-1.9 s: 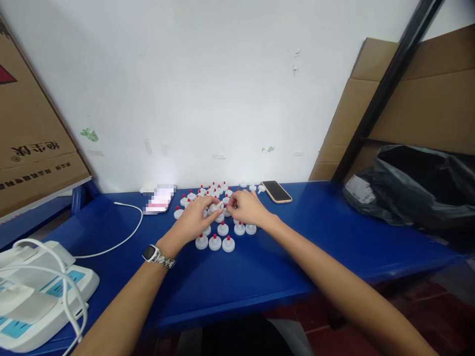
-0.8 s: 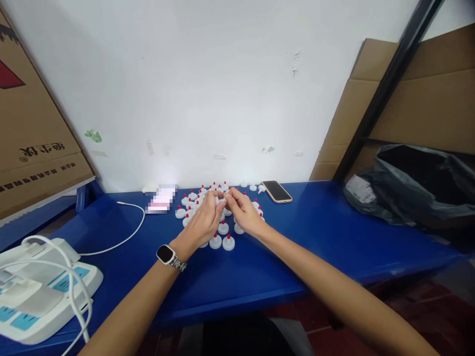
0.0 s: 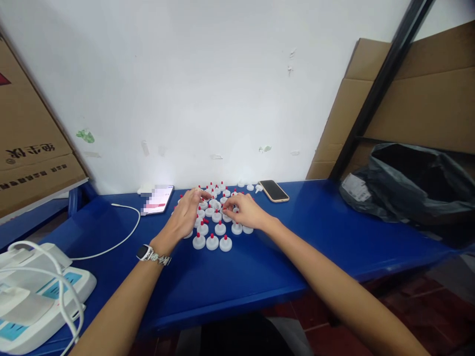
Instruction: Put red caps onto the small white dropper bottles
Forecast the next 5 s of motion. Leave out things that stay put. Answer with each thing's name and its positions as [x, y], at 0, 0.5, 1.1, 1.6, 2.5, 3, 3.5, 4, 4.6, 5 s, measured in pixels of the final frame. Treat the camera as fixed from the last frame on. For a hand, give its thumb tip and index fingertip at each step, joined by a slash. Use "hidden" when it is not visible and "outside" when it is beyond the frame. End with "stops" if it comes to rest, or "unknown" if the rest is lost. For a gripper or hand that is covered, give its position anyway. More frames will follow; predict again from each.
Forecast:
white dropper top: [250, 187] [250, 187] [248, 186] [212, 200] [203, 206] [209, 209] [211, 209] [220, 204] [227, 217] hidden
left hand: [198, 190]/[211, 197] [220, 191]/[224, 200] [242, 188]/[243, 189] [215, 204]/[215, 199] [209, 210]/[207, 206] [211, 216]/[212, 213] [217, 214]/[217, 208] [221, 216]/[219, 198] [218, 218]/[218, 221] [223, 218]/[221, 217]
right hand: [225, 213]/[225, 215] [228, 215]/[228, 215] [250, 183]/[248, 184] [218, 197]/[215, 199] [214, 205]/[215, 204] [217, 208]/[208, 206] [214, 198]/[223, 207] [229, 199]/[234, 209] [228, 220]/[234, 224] [234, 229]/[236, 220]

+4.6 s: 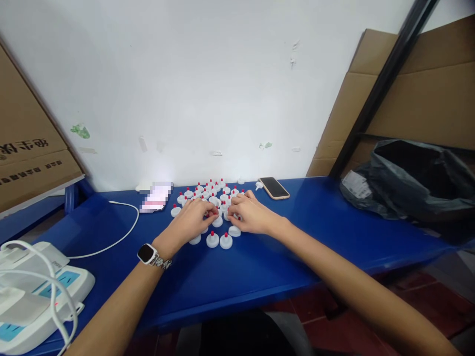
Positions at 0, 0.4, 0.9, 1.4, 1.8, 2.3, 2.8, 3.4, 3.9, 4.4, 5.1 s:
white dropper top: [235, 230] [235, 232] [229, 211] [224, 216] [226, 223] hidden hidden hidden hidden hidden hidden
white dropper top: [240, 181] [240, 181] [240, 181] [240, 181] [240, 181] [240, 180] [239, 179] [193, 202] [198, 202] [213, 209] [214, 209]
left hand: [218, 216]/[217, 219] [223, 216]/[221, 214] [228, 212]/[227, 211] [227, 224]/[225, 214] [217, 218]/[217, 221] [224, 207]/[226, 207] [232, 189]/[231, 192] [199, 205]/[199, 198] [202, 206]/[203, 199] [218, 216]/[221, 209] [219, 215]/[224, 203]
right hand: [228, 218]/[234, 222] [234, 227]/[236, 218] [232, 214]/[230, 212] [227, 208]/[229, 211] [230, 220]/[229, 223] [237, 193]/[237, 193] [241, 177]/[239, 176] [208, 210]/[210, 209] [209, 199]/[212, 201] [217, 200]/[220, 203] [218, 201]/[222, 211]

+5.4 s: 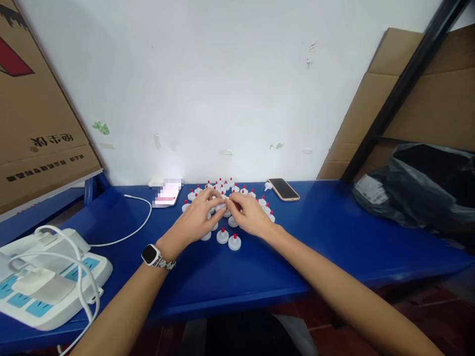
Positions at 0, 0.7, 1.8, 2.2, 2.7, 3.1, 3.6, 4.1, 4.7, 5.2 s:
white dropper top: [224, 205] [235, 205] hidden hidden hidden hidden hidden hidden hidden hidden
white dropper top: [268, 185] [268, 185] [263, 182] [233, 190] [198, 197] [198, 202] [200, 201] [206, 199] [219, 201] [225, 195]
left hand: [227, 210]/[230, 207] [227, 218]/[226, 218] [259, 186]/[256, 181] [231, 195]/[229, 196] [199, 203]/[197, 203] [199, 206]/[197, 205] [202, 204]/[200, 205] [203, 200]/[204, 202] [217, 205]/[216, 206] [225, 193]/[226, 191]
right hand: [228, 203]/[234, 212] [237, 197]/[244, 207] [263, 185]/[263, 188] [233, 197]/[237, 198] [207, 206]/[210, 206] [212, 209]/[212, 210] [208, 211]/[212, 211] [219, 222]/[219, 219] [228, 193]/[229, 195] [229, 188]/[233, 192]

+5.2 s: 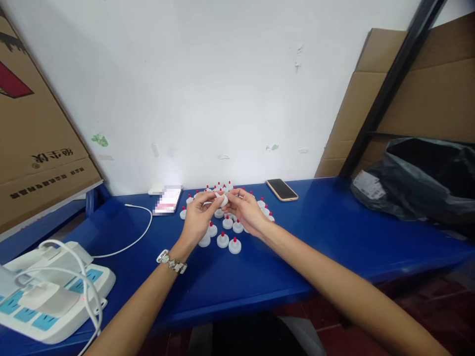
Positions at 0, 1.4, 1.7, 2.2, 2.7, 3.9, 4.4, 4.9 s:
white dropper top: [223, 200] [220, 207] [219, 207] [226, 210] [241, 186] hidden hidden hidden
left hand: [223, 197]/[224, 195] [223, 211]/[220, 214] [224, 211]/[222, 214] [230, 215]/[230, 212] [224, 195]/[226, 191] [216, 204]/[214, 209] [229, 205]/[230, 197] [227, 200]/[222, 197]
right hand: [226, 193]/[231, 196] [225, 197]/[230, 199] [226, 199]/[231, 202] [227, 200]/[235, 211] [238, 182]/[236, 184] [233, 200]/[236, 201] [230, 194]/[233, 198] [228, 191]/[231, 193]

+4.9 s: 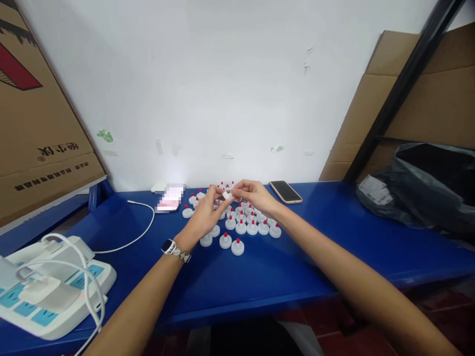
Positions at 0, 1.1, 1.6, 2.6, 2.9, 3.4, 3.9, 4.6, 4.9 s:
cluster of white dropper tops with red caps: [232, 218] [232, 218] [228, 212] [227, 200] [227, 198] [228, 193] stops
left hand: [231, 200]/[226, 196] [206, 201]/[203, 195] [232, 249]/[210, 202] [234, 229]/[209, 195] [230, 221]/[201, 193] [234, 209]/[210, 187] [232, 214]/[216, 190] [234, 207]/[229, 215] [240, 212]/[238, 202]
right hand: [232, 190]/[234, 193] [236, 202]/[238, 195] [237, 250]/[238, 206] [234, 223]/[241, 195] [232, 217]/[240, 192] [229, 204]/[237, 185] [236, 212]/[241, 190] [243, 206]/[244, 208] [241, 200]/[244, 207]

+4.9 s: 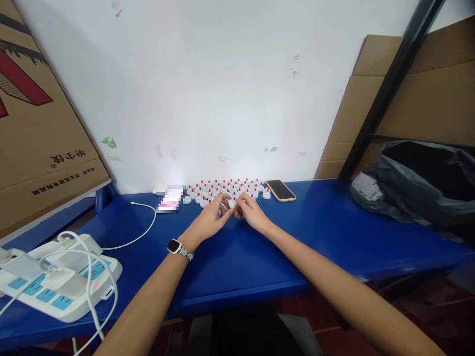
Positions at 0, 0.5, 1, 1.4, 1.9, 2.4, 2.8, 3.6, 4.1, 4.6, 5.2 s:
white dropper top: [231, 205] [231, 204] [219, 201] [226, 207] [224, 206] hidden hidden hidden hidden hidden hidden
white dropper top: hidden hidden hidden hidden [235, 213] [230, 210] [228, 203] [231, 201] [217, 204] [227, 211] [233, 211]
left hand: [234, 210]/[233, 200] [235, 209]/[236, 202] [222, 203]/[221, 200] [231, 212]/[228, 206] [221, 207]/[222, 206] [231, 203]/[230, 205] [233, 209]/[235, 197] [231, 206]/[234, 194] [221, 209]/[220, 201] [234, 225]/[230, 211] [227, 219]/[226, 219]
right hand: [236, 198]/[239, 205] [235, 195]/[238, 212] [229, 210]/[237, 218] [231, 205]/[232, 203] [235, 208]/[237, 205] [226, 216]/[230, 210] [229, 196]/[236, 201] [237, 189]/[243, 203] [223, 216]/[225, 216] [233, 202]/[234, 205] [237, 210]/[238, 209]

